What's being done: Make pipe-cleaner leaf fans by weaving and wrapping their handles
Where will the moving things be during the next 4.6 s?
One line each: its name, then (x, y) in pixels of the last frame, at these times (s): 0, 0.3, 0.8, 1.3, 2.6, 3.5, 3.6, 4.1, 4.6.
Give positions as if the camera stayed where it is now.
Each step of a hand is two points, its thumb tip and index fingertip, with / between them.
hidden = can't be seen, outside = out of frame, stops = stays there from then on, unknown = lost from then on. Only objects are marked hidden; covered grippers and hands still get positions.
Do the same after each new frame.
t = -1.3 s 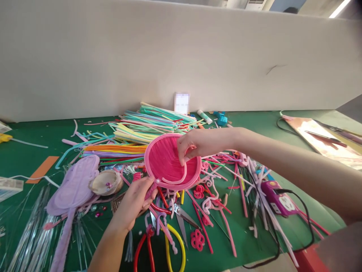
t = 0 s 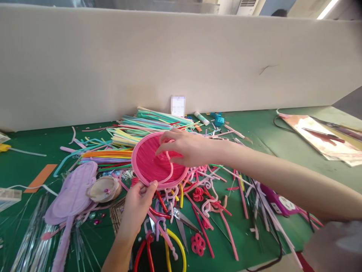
pink pipe-cleaner leaf fan: (158, 162) (160, 170) (162, 184) stops
curved light pink pipe cleaner: (171, 166) (171, 169) (162, 198) (160, 206) (164, 191) (163, 184) (163, 181) stops
left hand: (158, 181)/(154, 190) (158, 186)/(150, 200) (149, 201)/(147, 195) (140, 195)/(144, 205) (137, 188)/(142, 200) (129, 188)/(147, 204) (129, 187)/(146, 204) (131, 186)/(146, 202) (117, 189)/(125, 182)
right hand: (172, 158)/(158, 156) (168, 180)/(168, 179) (171, 189)/(169, 195) (158, 210)/(155, 202) (158, 188)/(164, 199) (167, 180)/(162, 192) (168, 176)/(165, 187) (169, 180)/(164, 191) (172, 175)/(170, 185)

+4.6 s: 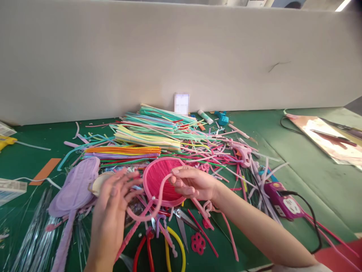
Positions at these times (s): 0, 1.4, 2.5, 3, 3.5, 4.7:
pink pipe-cleaner leaf fan: (164, 182) (164, 182) (168, 182) (164, 179) (163, 176) (151, 167)
curved light pink pipe cleaner: (166, 178) (163, 174) (169, 170) (172, 175) (174, 175) (156, 153)
left hand: (118, 185)/(126, 178) (158, 181)/(155, 187) (158, 194)/(150, 201) (156, 192)/(151, 191) (158, 192)/(154, 196) (153, 185)/(147, 203)
right hand: (174, 173)/(172, 183) (178, 175)/(176, 184) (180, 167)/(178, 166) (176, 184)/(172, 164) (168, 174)/(171, 169) (186, 160)/(182, 148)

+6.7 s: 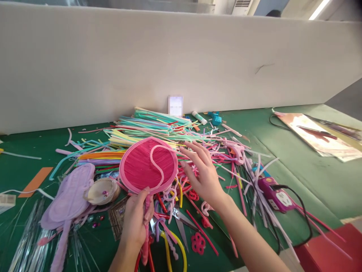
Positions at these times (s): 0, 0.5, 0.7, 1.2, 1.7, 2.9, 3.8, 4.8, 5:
pink pipe-cleaner leaf fan: (149, 167) (149, 168) (149, 168) (149, 164) (148, 156) (137, 147) (151, 148) (163, 137) (160, 138)
curved light pink pipe cleaner: (152, 153) (154, 154) (157, 154) (164, 149) hidden hidden hidden hidden hidden
left hand: (151, 187)/(149, 204) (150, 188)/(149, 206) (145, 186)/(149, 202) (142, 188)/(150, 196) (143, 189)/(135, 179) (145, 188)/(149, 183) (146, 186)/(149, 189) (171, 204)/(174, 201) (170, 205)/(172, 201)
right hand: (184, 164)/(178, 151) (184, 167)/(181, 154) (187, 168)/(184, 157) (167, 179)/(166, 178) (171, 167)/(174, 164) (176, 160)/(172, 158) (149, 191)/(143, 191) (155, 181)/(158, 182) (157, 180)/(159, 182)

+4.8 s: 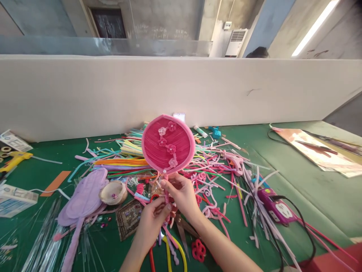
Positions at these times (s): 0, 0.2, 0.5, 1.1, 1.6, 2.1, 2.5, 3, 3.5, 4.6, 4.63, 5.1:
pink pipe-cleaner leaf fan: (168, 146) (166, 146) (166, 148) (191, 151) (190, 165) (186, 158) (171, 166) (167, 173) (167, 171) (166, 173) stops
curved light pink pipe cleaner: hidden hidden hidden (156, 160) (153, 160) (101, 157) (115, 159) (154, 161) (159, 162) (167, 164) (167, 163) (158, 166)
left hand: (173, 203)/(176, 203) (173, 204)/(175, 203) (173, 202)/(174, 199) (148, 185)/(148, 182) (150, 171)/(151, 172) (137, 170)/(131, 173) (148, 171)/(143, 175) (167, 179)/(166, 182) (171, 186)/(171, 186) (166, 190)/(155, 183) (167, 191)/(154, 183) (169, 191)/(145, 179)
right hand: (161, 181)/(163, 183) (163, 180)/(163, 183) (165, 180)/(164, 184) (203, 175)/(202, 179) (201, 190)/(201, 193) (189, 184)/(184, 194) (178, 186)/(173, 198) (168, 199)/(173, 213) (173, 181)/(172, 185) (177, 185)/(179, 184) (178, 185)/(179, 184) (174, 188)/(174, 186)

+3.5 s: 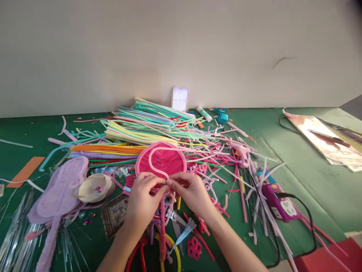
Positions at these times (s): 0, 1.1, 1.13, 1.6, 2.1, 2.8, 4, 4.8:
curved light pink pipe cleaner: (150, 155) (161, 158) (161, 157) (149, 159) (146, 159) stops
straight pink pipe cleaner: hidden hidden hidden hidden hidden hidden (186, 202) (193, 227)
left hand: (166, 184)/(165, 183) (160, 188)/(146, 176) (160, 189)/(145, 177) (163, 189)/(133, 173) (151, 194)/(134, 175) (160, 205)/(163, 199) (191, 185)/(182, 174) (187, 173)/(184, 174)
right hand: (168, 179)/(166, 182) (173, 181)/(175, 180) (174, 181)/(175, 180) (169, 183)/(170, 181) (192, 179)/(187, 173) (203, 169)/(196, 171) (194, 162)/(197, 160) (183, 206)/(184, 207)

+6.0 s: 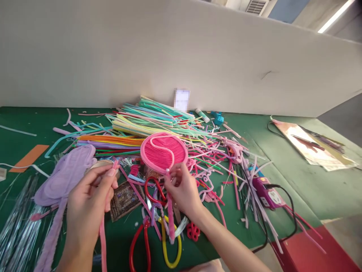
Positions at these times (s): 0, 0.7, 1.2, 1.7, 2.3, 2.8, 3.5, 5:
pink pipe-cleaner leaf fan: (164, 154) (161, 120) stops
curved light pink pipe cleaner: (152, 141) (150, 113) stops
straight pink pipe cleaner: (102, 227) (100, 229) (109, 223) (114, 219) (142, 171) (144, 175) (122, 169) (165, 126)
left hand: (116, 170)/(116, 166) (116, 171)/(116, 172) (127, 170)/(125, 172) (133, 166)/(132, 172) (141, 172)/(141, 178) (145, 174)/(146, 180) (125, 169)/(125, 171) (176, 134)/(172, 131)
right hand: (166, 178)/(170, 174) (166, 133)/(168, 131) (174, 140)/(177, 137) (185, 143)/(188, 138) (140, 154)/(140, 147) (149, 143)/(145, 142) (147, 137)/(149, 142) (175, 132)/(170, 131)

